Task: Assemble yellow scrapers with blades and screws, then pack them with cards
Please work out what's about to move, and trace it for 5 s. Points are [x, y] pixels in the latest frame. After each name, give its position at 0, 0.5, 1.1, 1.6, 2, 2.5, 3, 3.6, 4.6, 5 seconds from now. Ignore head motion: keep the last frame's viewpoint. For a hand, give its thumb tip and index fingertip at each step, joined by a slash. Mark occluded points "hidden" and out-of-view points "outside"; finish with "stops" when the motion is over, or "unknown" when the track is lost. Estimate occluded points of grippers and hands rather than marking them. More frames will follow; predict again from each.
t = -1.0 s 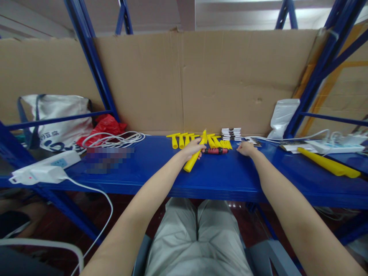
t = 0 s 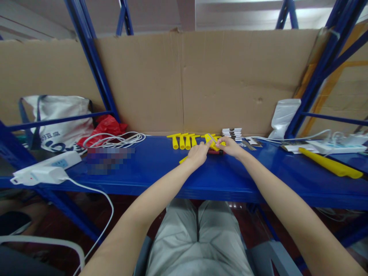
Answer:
yellow plastic scraper: [206, 143] [206, 143] [206, 143] [205, 140] [206, 141] [205, 140] [197, 149] [198, 150] [202, 151] [206, 154]
left hand: [203, 149]/[211, 140] [204, 148]/[212, 140] [205, 148]/[213, 139] [205, 147]/[210, 136] [203, 149]/[216, 139] [203, 147]/[213, 134] [202, 144]/[198, 129] [204, 145]/[198, 131] [209, 148]/[207, 132] [214, 152]/[213, 136]
right hand: [215, 144]/[217, 146] [215, 144]/[216, 146] [215, 143]/[216, 139] [214, 140]/[217, 145] [217, 139]/[219, 143] [223, 133]/[223, 137] [247, 144]/[244, 141] [248, 148]/[244, 146] [238, 144]/[238, 145] [220, 136]/[224, 137]

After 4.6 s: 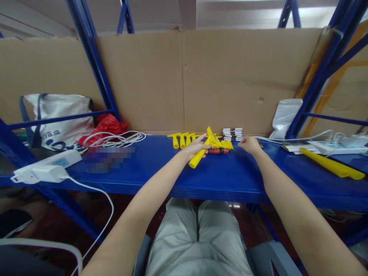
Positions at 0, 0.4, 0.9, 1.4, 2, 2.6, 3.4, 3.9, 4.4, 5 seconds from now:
red and black screwdriver: [216, 151] [216, 151] [216, 151] [216, 151] [216, 151] [216, 151] [216, 151] [216, 151] [215, 151] [217, 143]
left hand: [210, 148]/[208, 132] [215, 152]/[214, 136] [217, 154]/[216, 138] [216, 154]/[215, 138] [216, 153]/[216, 137] [216, 154]/[217, 135] [216, 154]/[218, 134] [216, 153]/[217, 134] [209, 146]/[205, 131] [207, 145]/[201, 133]
right hand: [239, 144]/[239, 145] [221, 136]/[225, 137] [216, 141]/[221, 140] [216, 140]/[220, 140] [217, 138]/[220, 136] [219, 139]/[219, 138] [220, 139]/[219, 138] [219, 138]/[219, 138] [221, 151]/[225, 150] [224, 139]/[230, 142]

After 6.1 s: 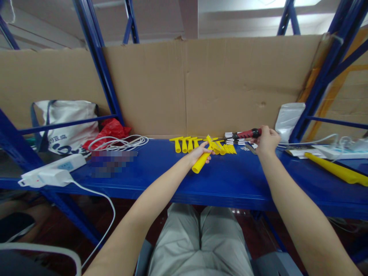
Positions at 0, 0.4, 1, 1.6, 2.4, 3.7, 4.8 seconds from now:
left hand: [211, 152]/[210, 141] [212, 153]/[212, 142] [212, 150]/[212, 140] [210, 152]/[208, 141] [208, 152]/[203, 140] stops
right hand: [261, 123]/[262, 131] [262, 127]/[263, 131] [261, 124]/[263, 130] [255, 122]/[259, 126] [251, 120]/[251, 129] [250, 124]/[248, 129] [248, 122]/[249, 130]

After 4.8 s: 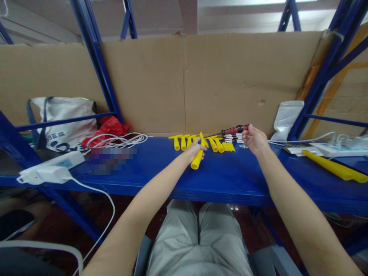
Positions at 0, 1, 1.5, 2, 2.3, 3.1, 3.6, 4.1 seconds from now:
red and black screwdriver: [232, 131] [232, 130] [232, 129] [234, 132] [232, 130] [233, 133] [234, 133] [231, 141]
left hand: [205, 150]/[201, 137] [206, 150]/[202, 137] [206, 150]/[202, 137] [206, 150]/[203, 137] [206, 150]/[202, 137] [206, 150]/[203, 137] [207, 148]/[202, 135] [201, 144]/[202, 136]

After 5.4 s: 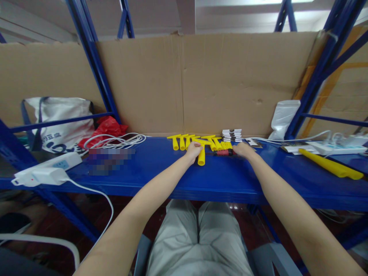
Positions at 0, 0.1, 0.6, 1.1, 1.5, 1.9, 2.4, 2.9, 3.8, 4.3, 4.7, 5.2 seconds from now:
yellow plastic scraper: [202, 153] [202, 153] [203, 153] [204, 153] [206, 153] [207, 153] [206, 153] [206, 152] [196, 145] [185, 141] [188, 140] [207, 149]
black and white packaging card: [254, 143] [254, 143] [254, 143] [254, 143] [254, 143] [252, 140] [253, 139] [256, 128] [226, 124] [210, 138] [206, 139] [204, 141]
right hand: [234, 147]/[234, 151] [234, 147]/[234, 152] [233, 148]/[233, 153] [232, 149]/[232, 152] [233, 149]/[233, 152] [244, 142]/[251, 141] [248, 140]/[248, 139] [260, 131]/[268, 122] [230, 129]/[234, 128] [216, 139]/[219, 137] [212, 140]/[217, 138] [209, 142]/[215, 140]

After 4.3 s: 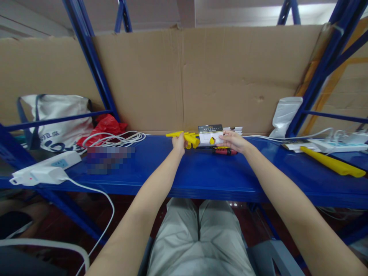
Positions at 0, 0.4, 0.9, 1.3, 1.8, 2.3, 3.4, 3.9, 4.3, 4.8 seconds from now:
yellow plastic scraper: [185, 139] [189, 138] [207, 147] [214, 153] [221, 151] [220, 151] [247, 139] [272, 145] [295, 150] [320, 155]
black and white packaging card: [210, 136] [206, 136] [204, 139] [207, 138] [209, 134] [206, 136] [227, 126] [254, 131] [276, 136] [300, 141]
left hand: [183, 132]/[184, 134] [189, 133]/[189, 134] [201, 137]/[201, 135] [201, 138]/[205, 138] [198, 125]/[206, 131] [202, 137]/[202, 134] [196, 136]/[193, 133] [200, 140]/[197, 137] [201, 141]/[198, 138] [201, 142]/[200, 138]
right hand: [217, 137]/[220, 135] [213, 138]/[218, 136] [210, 140]/[216, 138] [211, 137]/[218, 137] [214, 133]/[221, 134] [215, 134]/[215, 132] [237, 138]/[228, 135] unknown

